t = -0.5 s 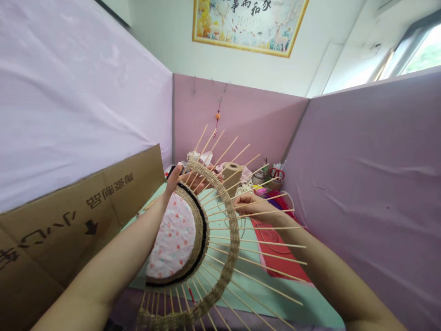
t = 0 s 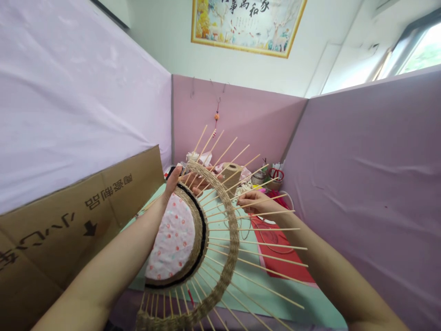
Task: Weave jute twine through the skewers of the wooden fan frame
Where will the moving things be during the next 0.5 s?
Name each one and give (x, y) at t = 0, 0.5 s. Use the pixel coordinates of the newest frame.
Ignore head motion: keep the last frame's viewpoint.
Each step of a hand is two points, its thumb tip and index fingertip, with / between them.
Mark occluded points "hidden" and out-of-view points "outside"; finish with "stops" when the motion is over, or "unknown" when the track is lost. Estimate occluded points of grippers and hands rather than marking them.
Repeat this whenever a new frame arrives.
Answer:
jute twine strand: (238, 200) (255, 174)
right hand: (238, 202)/(240, 204) (256, 176)/(257, 176)

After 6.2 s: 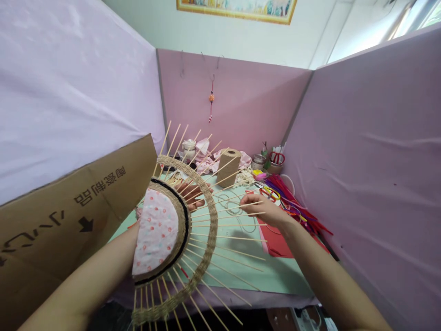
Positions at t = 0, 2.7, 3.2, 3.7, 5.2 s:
jute twine strand: (240, 204) (214, 215) (217, 214) (218, 216) (223, 211)
right hand: (240, 208)/(242, 208) (211, 218)/(214, 217) (216, 218)/(216, 218) (218, 225)/(217, 222) (225, 218)/(227, 215)

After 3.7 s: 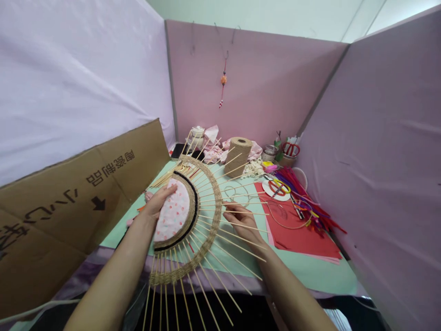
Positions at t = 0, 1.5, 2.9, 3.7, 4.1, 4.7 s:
semicircular wooden skewer fan frame: (193, 215) (196, 213) (200, 222) (200, 222) (200, 222) (197, 217)
jute twine strand: (225, 205) (229, 200) stops
pink hot glue gun: (145, 204) (149, 206) (201, 195) (201, 196) (200, 195) (178, 191)
left hand: (179, 188)/(181, 187) (153, 213)/(145, 207) (201, 204)/(199, 216) (201, 203)/(199, 216) (200, 202)/(198, 214) (181, 198)/(174, 194)
right hand: (224, 213)/(223, 211) (232, 207)/(234, 204) stops

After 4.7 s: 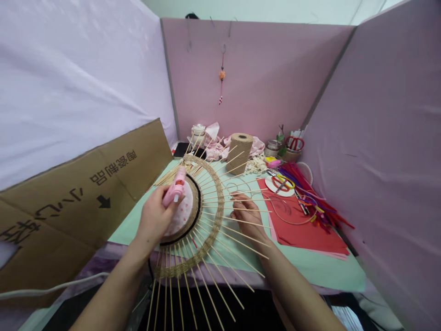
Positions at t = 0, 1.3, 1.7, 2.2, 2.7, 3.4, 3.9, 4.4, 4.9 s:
semicircular wooden skewer fan frame: (197, 213) (199, 211) (201, 211) (213, 196) (223, 211) (213, 218) (202, 228) stops
jute twine strand: (232, 195) (230, 197) (230, 199) (241, 176) (241, 176) (226, 180) (209, 181) (225, 182) (227, 146)
pink hot glue gun: (177, 188) (143, 212) stops
left hand: (180, 195)/(175, 191) (185, 181)/(186, 180) (185, 180)/(186, 180) (193, 164)/(195, 165) (199, 179)/(204, 181) (206, 166)/(216, 165) (188, 173)/(197, 169) (191, 176)/(199, 173) (194, 178)/(203, 179)
right hand: (233, 202)/(235, 201) (229, 206)/(228, 197) (232, 205)/(227, 201) (234, 180)/(231, 172) (235, 180)/(233, 175) (223, 185)/(221, 179) (209, 188)/(208, 183) (224, 183)/(227, 184) (228, 146)/(231, 149)

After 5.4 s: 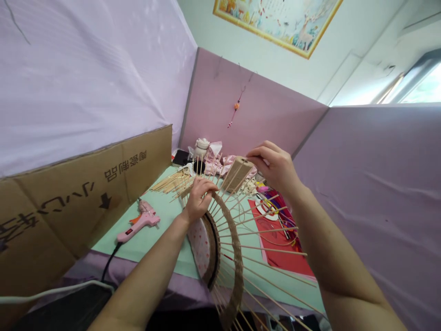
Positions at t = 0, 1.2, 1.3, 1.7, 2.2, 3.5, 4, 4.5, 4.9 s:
semicircular wooden skewer fan frame: (216, 245) (217, 249) (216, 250) (217, 251) (216, 251) (216, 254) (219, 258) (220, 259) (224, 255)
jute twine strand: (246, 157) (224, 213) (227, 209) (229, 210) (227, 210) (253, 244) (231, 216) (235, 221) (235, 217)
left hand: (211, 191)/(218, 193) (214, 193)/(218, 196) (216, 194)/(218, 197) (220, 193)/(220, 193) (212, 205)/(225, 201) (212, 204)/(222, 203) (215, 208)/(224, 207) (228, 214)/(225, 209) (229, 200)/(230, 201)
right hand: (251, 156)/(247, 160) (226, 215)/(224, 211) (228, 211)/(225, 212) (230, 214)/(225, 213) (228, 215)/(223, 213) (253, 246)/(254, 252) (236, 224)/(231, 218) (239, 229)/(237, 235) (236, 222)/(231, 219)

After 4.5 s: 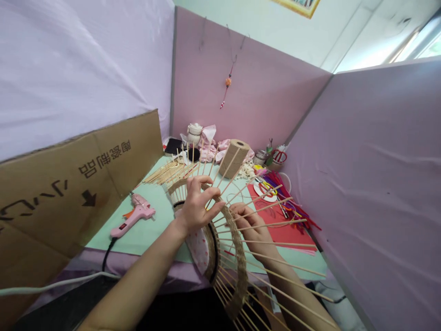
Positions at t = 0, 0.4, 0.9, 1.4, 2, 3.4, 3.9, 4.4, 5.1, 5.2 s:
semicircular wooden skewer fan frame: (216, 246) (219, 243) (221, 209) (219, 210) (217, 209) (220, 210) stops
jute twine strand: (230, 208) (229, 204) (225, 180) (226, 180) (238, 216) (230, 191) (254, 182) (264, 155) (233, 215) hidden
left hand: (222, 201)/(219, 196) (223, 187)/(224, 187) (215, 170)/(216, 167) (213, 183)/(225, 178) (218, 182)/(222, 178) (221, 184)/(228, 175) (220, 186)/(230, 176) stops
right hand: (234, 215)/(233, 221) (231, 209)/(225, 205) (224, 181)/(220, 180) (224, 180)/(221, 180) (239, 205)/(242, 209) (233, 194)/(231, 191) (256, 183)/(256, 187) (265, 158)/(266, 162) (233, 216)/(235, 221) unknown

